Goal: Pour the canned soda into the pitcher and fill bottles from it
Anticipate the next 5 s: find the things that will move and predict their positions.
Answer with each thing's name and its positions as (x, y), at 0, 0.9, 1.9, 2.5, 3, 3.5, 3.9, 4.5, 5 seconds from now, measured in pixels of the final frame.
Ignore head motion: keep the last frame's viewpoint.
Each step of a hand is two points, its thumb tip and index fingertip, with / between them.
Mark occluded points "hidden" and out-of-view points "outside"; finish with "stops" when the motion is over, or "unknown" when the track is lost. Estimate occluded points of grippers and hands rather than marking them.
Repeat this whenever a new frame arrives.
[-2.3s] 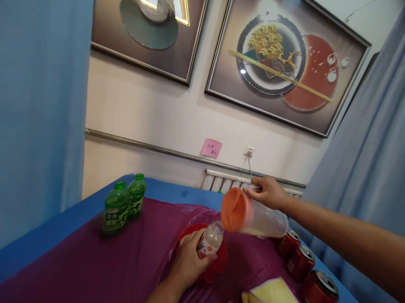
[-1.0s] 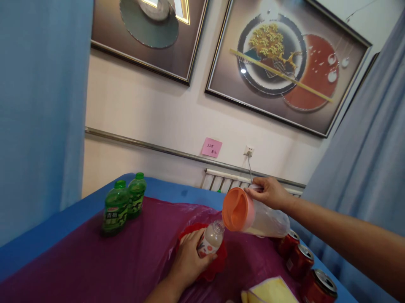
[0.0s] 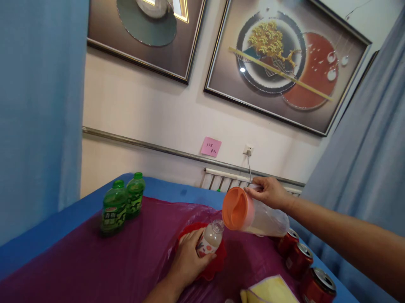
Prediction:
clear pitcher with orange lid: (256, 215) (256, 216) (256, 216) (256, 217) (256, 217) (256, 217) (252, 218) (250, 240) (258, 238)
left hand: (210, 257)/(209, 230) (210, 257)/(209, 230) (210, 257)/(209, 230) (210, 257)/(209, 230) (210, 258)/(209, 230) (210, 258)/(209, 230) (210, 258)/(209, 231) (209, 244)/(205, 226) (209, 240)/(203, 224)
right hand: (245, 190)/(261, 193) (245, 190)/(261, 193) (246, 190)/(261, 195) (246, 191)/(261, 195) (246, 191)/(261, 195) (245, 192)/(260, 195) (247, 192)/(262, 197) (273, 221)/(273, 236) (282, 262)/(277, 252)

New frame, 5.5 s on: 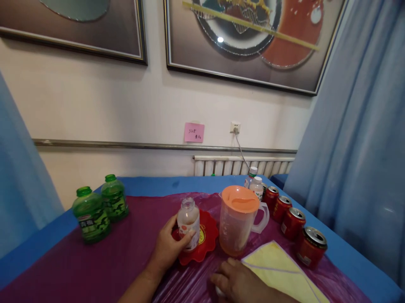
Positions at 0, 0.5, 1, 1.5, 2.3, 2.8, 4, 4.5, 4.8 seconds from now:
small clear bottle with red and white label: (189, 225) (194, 231) (197, 236) (198, 238) (197, 235) (199, 238) stops
white bottle cap: (220, 290) (203, 217) (207, 223) (208, 228) (206, 223) (209, 226) stops
left hand: (191, 231)/(186, 215) (200, 242)/(196, 219) (203, 251)/(198, 222) (203, 252)/(199, 224) (203, 249)/(198, 220) (202, 253)/(201, 223) stops
right hand: (217, 300)/(207, 279) (201, 226)/(207, 219) (205, 231)/(207, 215) (203, 236)/(207, 217) (205, 235)/(212, 211) (211, 235)/(209, 216) (208, 242)/(212, 214) (207, 242)/(214, 213) (207, 240)/(210, 219)

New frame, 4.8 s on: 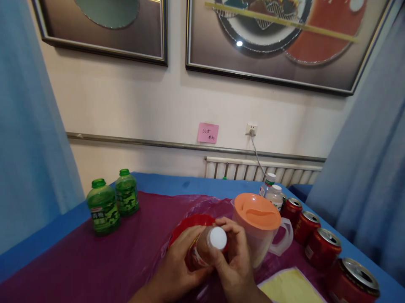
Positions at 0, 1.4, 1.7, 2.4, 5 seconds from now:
small clear bottle with red and white label: (206, 248) (206, 249) (204, 245) (324, 273) (285, 224)
white bottle cap: (218, 238) (217, 239) (216, 234) (347, 235) (294, 206)
left hand: (209, 265)/(207, 231) (210, 267)/(208, 233) (207, 265)/(204, 228) (196, 234)/(195, 219) (99, 226)/(86, 224)
right hand: (215, 253)/(220, 228) (215, 254)/(217, 229) (207, 251)/(213, 223) (334, 237)/(330, 223) outside

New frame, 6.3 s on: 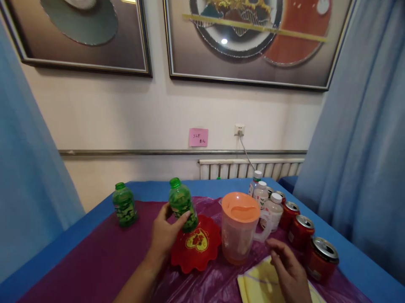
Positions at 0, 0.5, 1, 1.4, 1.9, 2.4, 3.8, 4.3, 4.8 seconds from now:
clear pitcher with orange lid: (239, 227) (237, 228) (236, 214) (234, 201) (225, 195) (222, 194) stops
green plastic bottle: (183, 206) (191, 220) (192, 223) (191, 225) (192, 226) (193, 227) stops
left hand: (188, 212)/(179, 204) (197, 228)/(190, 214) (198, 233)/(192, 218) (197, 236)/(194, 220) (198, 238)/(195, 221) (198, 239)/(195, 220) stops
right hand: (269, 251)/(267, 246) (261, 216)/(258, 224) unknown

